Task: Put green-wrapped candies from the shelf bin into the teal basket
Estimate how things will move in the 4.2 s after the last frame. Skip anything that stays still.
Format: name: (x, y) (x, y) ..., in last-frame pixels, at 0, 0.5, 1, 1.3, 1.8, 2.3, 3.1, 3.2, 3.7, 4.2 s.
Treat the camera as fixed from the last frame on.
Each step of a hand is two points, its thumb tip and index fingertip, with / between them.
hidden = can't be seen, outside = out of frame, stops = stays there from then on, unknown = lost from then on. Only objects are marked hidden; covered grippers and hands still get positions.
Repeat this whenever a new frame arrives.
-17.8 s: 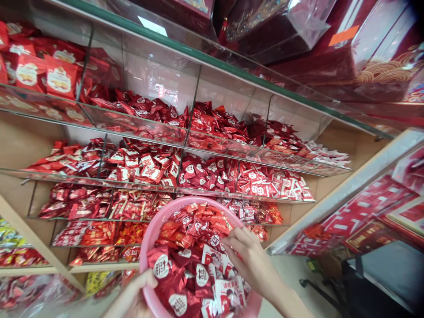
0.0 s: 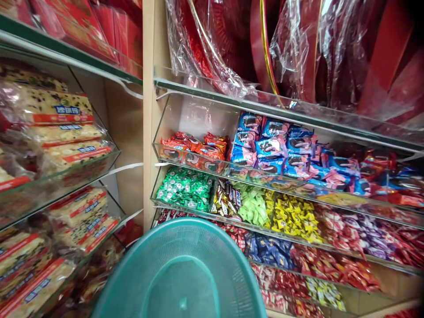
green-wrapped candy: hidden hidden hidden hidden hidden (184, 242) (175, 259) stops

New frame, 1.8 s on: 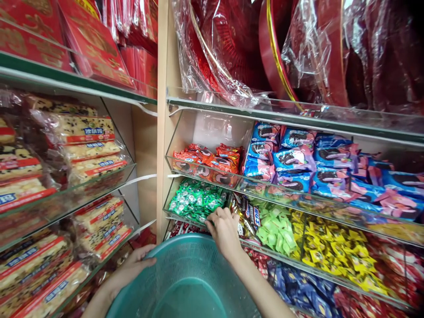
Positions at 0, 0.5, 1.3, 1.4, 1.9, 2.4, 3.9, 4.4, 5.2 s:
teal plastic basket: (185, 285) (185, 295) (186, 298) (187, 298) (184, 297) (186, 285) (186, 292) (186, 286) (187, 284)
green-wrapped candy: hidden (192, 261) (185, 278) (186, 278) (186, 278) (185, 276) stops
right hand: (207, 219)/(208, 223) (206, 267)/(200, 264) (190, 281)/(195, 281) (191, 280)/(196, 281) (181, 260)/(187, 261) (182, 207)/(180, 208) (188, 277)/(190, 265) (195, 235)/(197, 234) (209, 214)/(212, 213)

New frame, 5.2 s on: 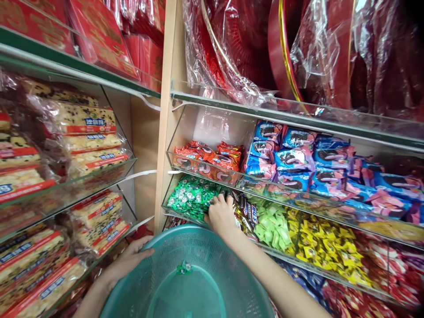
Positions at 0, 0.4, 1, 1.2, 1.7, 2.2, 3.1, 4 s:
teal plastic basket: (185, 279) (186, 281) (183, 288) (184, 289) (185, 289) (183, 287) (184, 284) (185, 291)
green-wrapped candy: hidden (207, 217) (204, 242) (191, 266) (182, 266) hidden hidden hidden
green-wrapped candy: hidden hidden hidden hidden hidden hidden (196, 202) (194, 261)
right hand: (208, 211)/(211, 211) (209, 212)/(210, 211) (200, 242)/(207, 243) (192, 273)/(197, 267) (182, 269)/(189, 267) (177, 260)/(182, 258) (191, 202)/(190, 205) (201, 259)/(200, 263)

